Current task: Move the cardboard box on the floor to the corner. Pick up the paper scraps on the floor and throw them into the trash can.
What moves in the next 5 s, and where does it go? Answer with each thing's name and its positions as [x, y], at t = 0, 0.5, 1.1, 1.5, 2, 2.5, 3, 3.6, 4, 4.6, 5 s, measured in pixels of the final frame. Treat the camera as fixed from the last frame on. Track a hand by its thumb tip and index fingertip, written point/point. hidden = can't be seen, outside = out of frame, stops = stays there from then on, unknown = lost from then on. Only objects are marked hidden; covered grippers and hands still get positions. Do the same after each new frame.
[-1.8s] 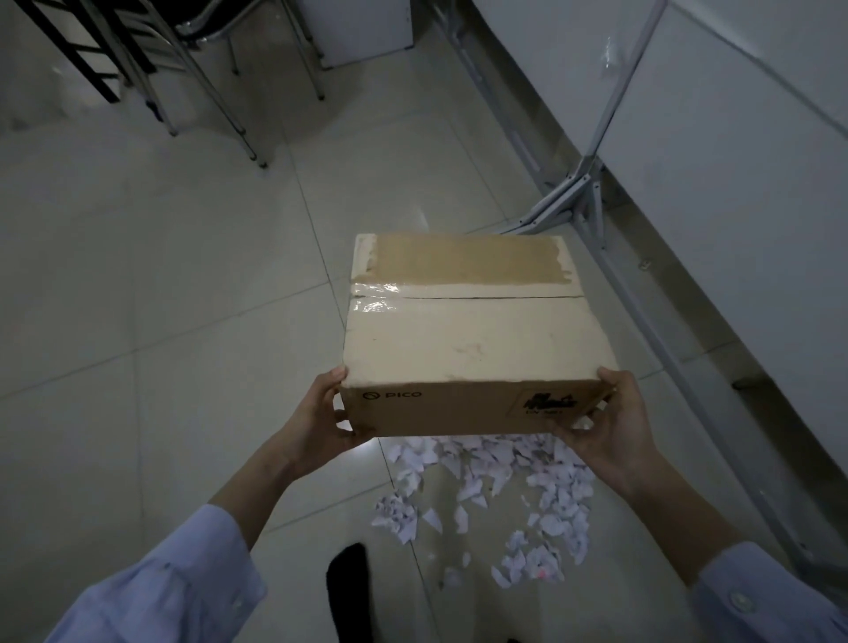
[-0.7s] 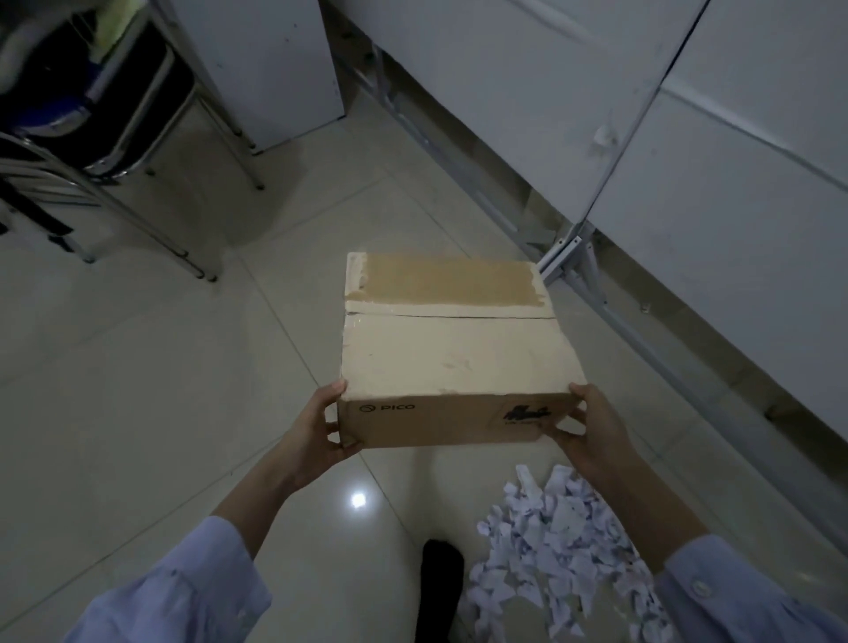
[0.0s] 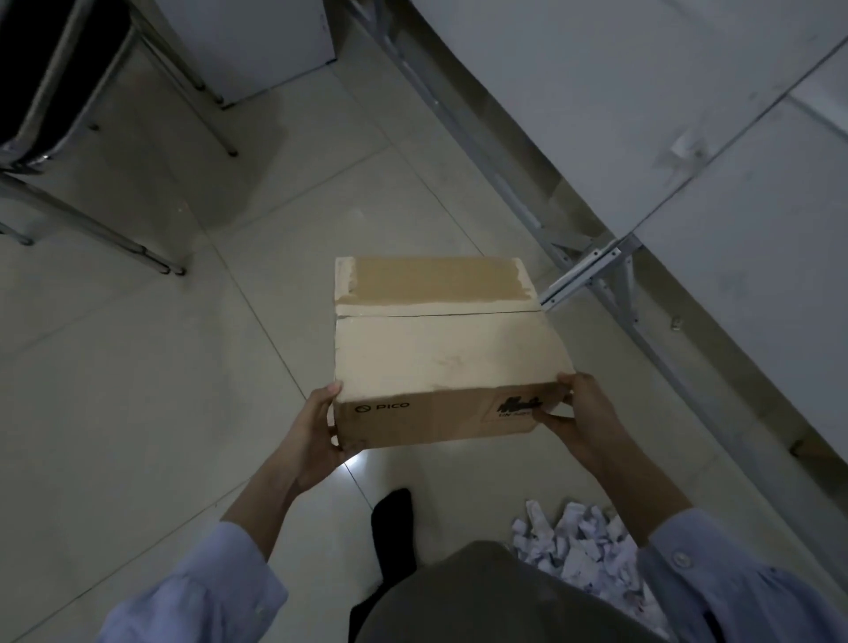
brown cardboard box: [448, 350] [449, 303] [477, 243] [471, 251] [482, 259] stops
left hand: [349, 386]/[365, 386] [367, 330]/[376, 335] [417, 269]/[428, 274] [425, 291]/[426, 290] [458, 322]/[454, 317] [467, 310]/[433, 310] [447, 309]/[384, 277] [438, 332]/[349, 258] [531, 458]/[436, 352] outside outside
right hand: [559, 378]/[556, 373] [550, 320]/[545, 315] [557, 253]/[553, 247] [544, 260]/[544, 249] [551, 254]/[557, 252] [528, 273]/[550, 267] [503, 273]/[534, 263] [514, 299]/[571, 269] [623, 439]/[693, 372] outside outside

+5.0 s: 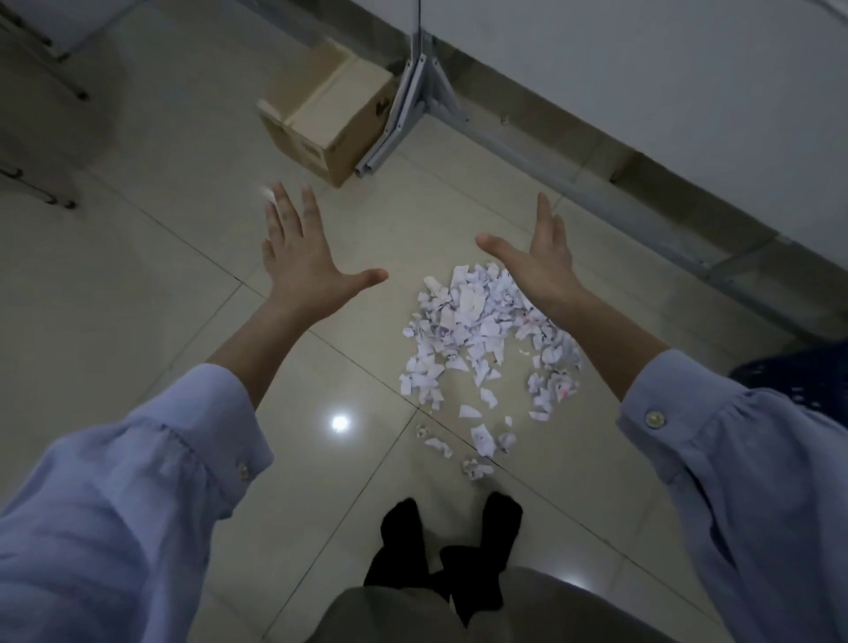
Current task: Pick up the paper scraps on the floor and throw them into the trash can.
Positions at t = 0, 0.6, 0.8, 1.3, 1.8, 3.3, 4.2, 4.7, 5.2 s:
handful of white paper scraps: hidden hidden hidden hidden hidden [488, 332] [493, 330] [502, 329] [552, 320]
left hand: [385, 268]/[302, 181] [480, 315]/[399, 241] [505, 352]/[424, 292] [488, 375]/[427, 330] [448, 371]/[415, 329] [463, 348]/[412, 339] [505, 351]/[478, 322] [508, 342]/[496, 336] [558, 339]/[549, 333]
right hand: [479, 232]/[544, 193] [597, 291]/[646, 247] [632, 313]/[669, 263] [596, 346]/[621, 299] [537, 350]/[550, 306] [551, 318]/[569, 291] [499, 340]/[500, 308] [503, 337]/[503, 312] [545, 332]/[550, 304]

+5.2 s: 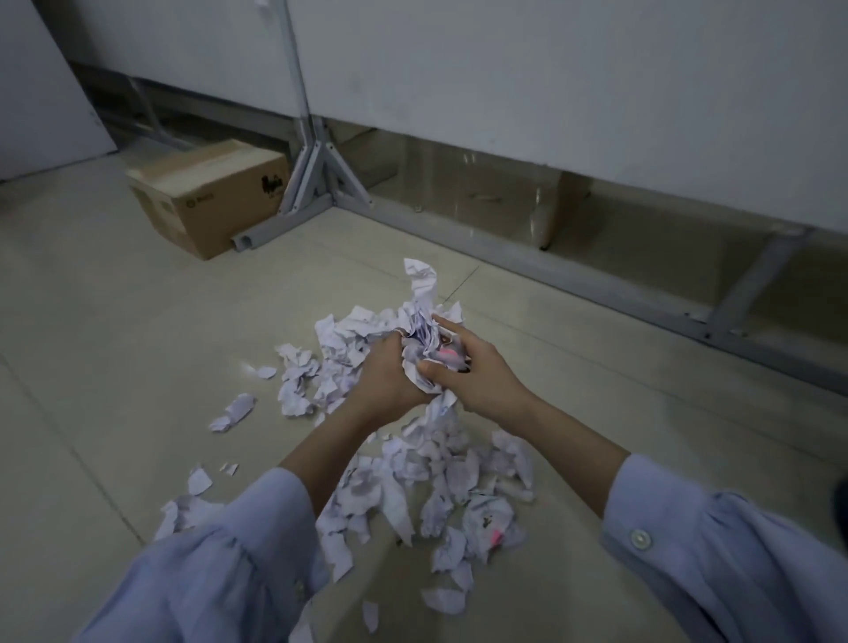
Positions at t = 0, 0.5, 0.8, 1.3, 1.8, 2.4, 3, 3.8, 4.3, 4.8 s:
handful of white paper scraps: [429, 342] [775, 319] outside outside outside hidden hidden hidden hidden hidden
handful of white paper scraps: hidden hidden hidden hidden hidden hidden [439, 477] [439, 477] [394, 476] [409, 468]
left hand: [444, 379]/[428, 369] [819, 381]/[814, 343] outside outside outside outside [520, 427]/[510, 394] outside/[251, 642] [350, 584]/[292, 481] [394, 534]/[366, 439]
right hand: [417, 363]/[428, 317] [753, 341]/[761, 285] outside outside outside outside [634, 438]/[630, 408] [480, 505]/[511, 428] [434, 546]/[444, 426] [396, 529]/[399, 420]

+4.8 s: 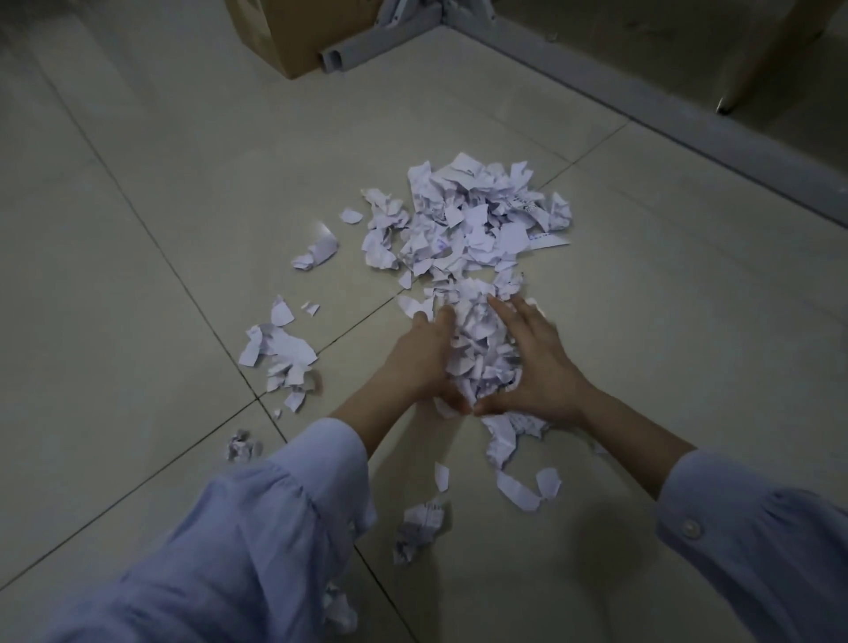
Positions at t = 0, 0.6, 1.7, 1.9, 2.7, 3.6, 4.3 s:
handful of white paper scraps: [480, 351] [508, 360] outside outside outside hidden hidden
left hand: [469, 410]/[450, 310] [496, 386]/[483, 359] unknown
right hand: [473, 405]/[493, 295] [509, 385]/[512, 335] unknown

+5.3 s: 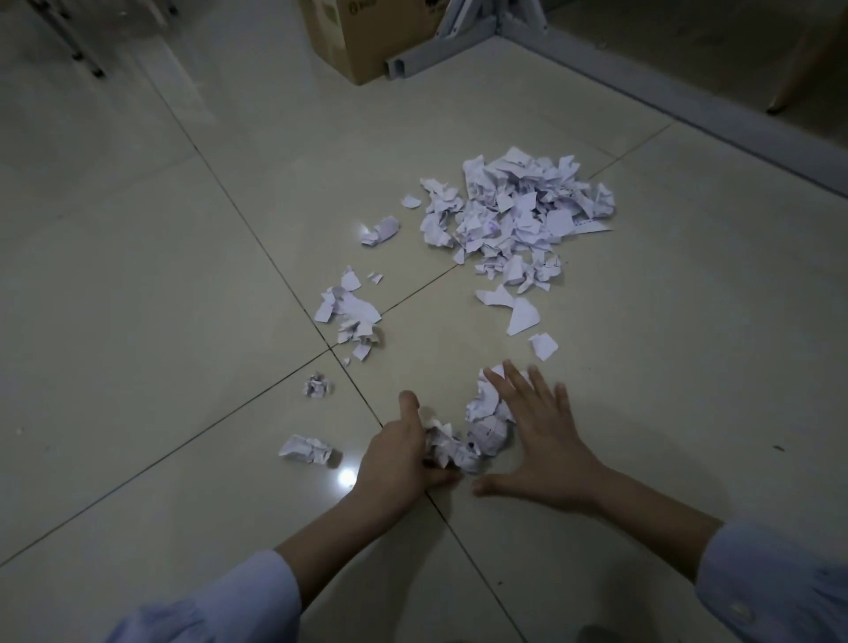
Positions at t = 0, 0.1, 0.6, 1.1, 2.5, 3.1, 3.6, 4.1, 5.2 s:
handful of white paper scraps: [472, 427] [467, 418] [455, 377] [463, 341] [461, 365] [556, 309] outside hidden hidden
left hand: [461, 471]/[422, 408] [450, 463]/[421, 398] [337, 458]/[284, 386] [372, 391]/[321, 293] [471, 390]/[450, 357] [546, 327]/[525, 307] outside unknown
right hand: [471, 486]/[489, 367] [460, 467]/[483, 360] [433, 413]/[480, 315] [454, 359]/[521, 267] [472, 376]/[462, 346] [570, 322]/[564, 306] outside unknown

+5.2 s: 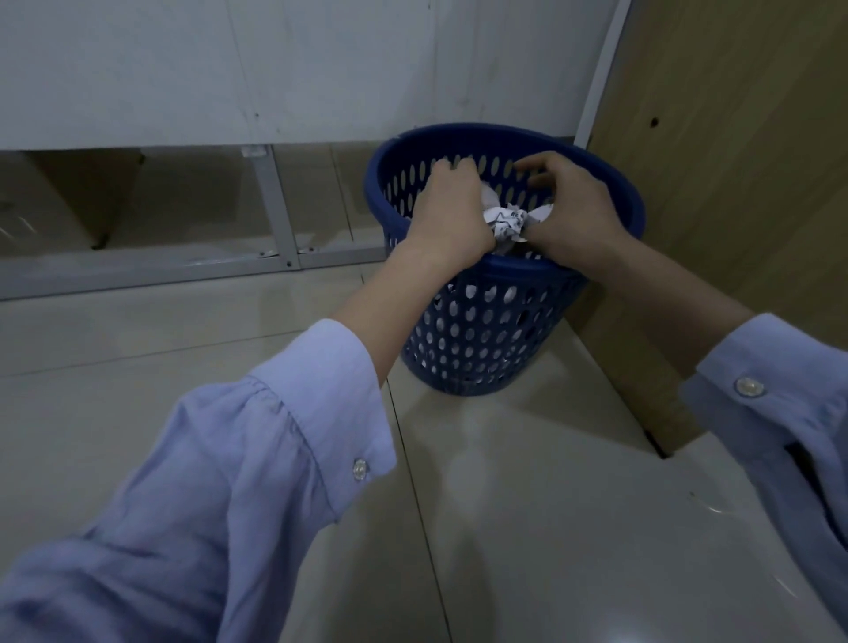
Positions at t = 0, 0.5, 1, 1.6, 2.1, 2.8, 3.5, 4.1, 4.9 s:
left hand: [487, 223]/[473, 176] [472, 222]/[478, 187] [455, 213]/[464, 185] [324, 242]/[328, 218] outside outside outside outside outside
right hand: [501, 224]/[516, 164] [514, 245]/[522, 167] [501, 210]/[540, 150] [410, 166]/[424, 157] [85, 385]/[70, 354] outside outside outside outside

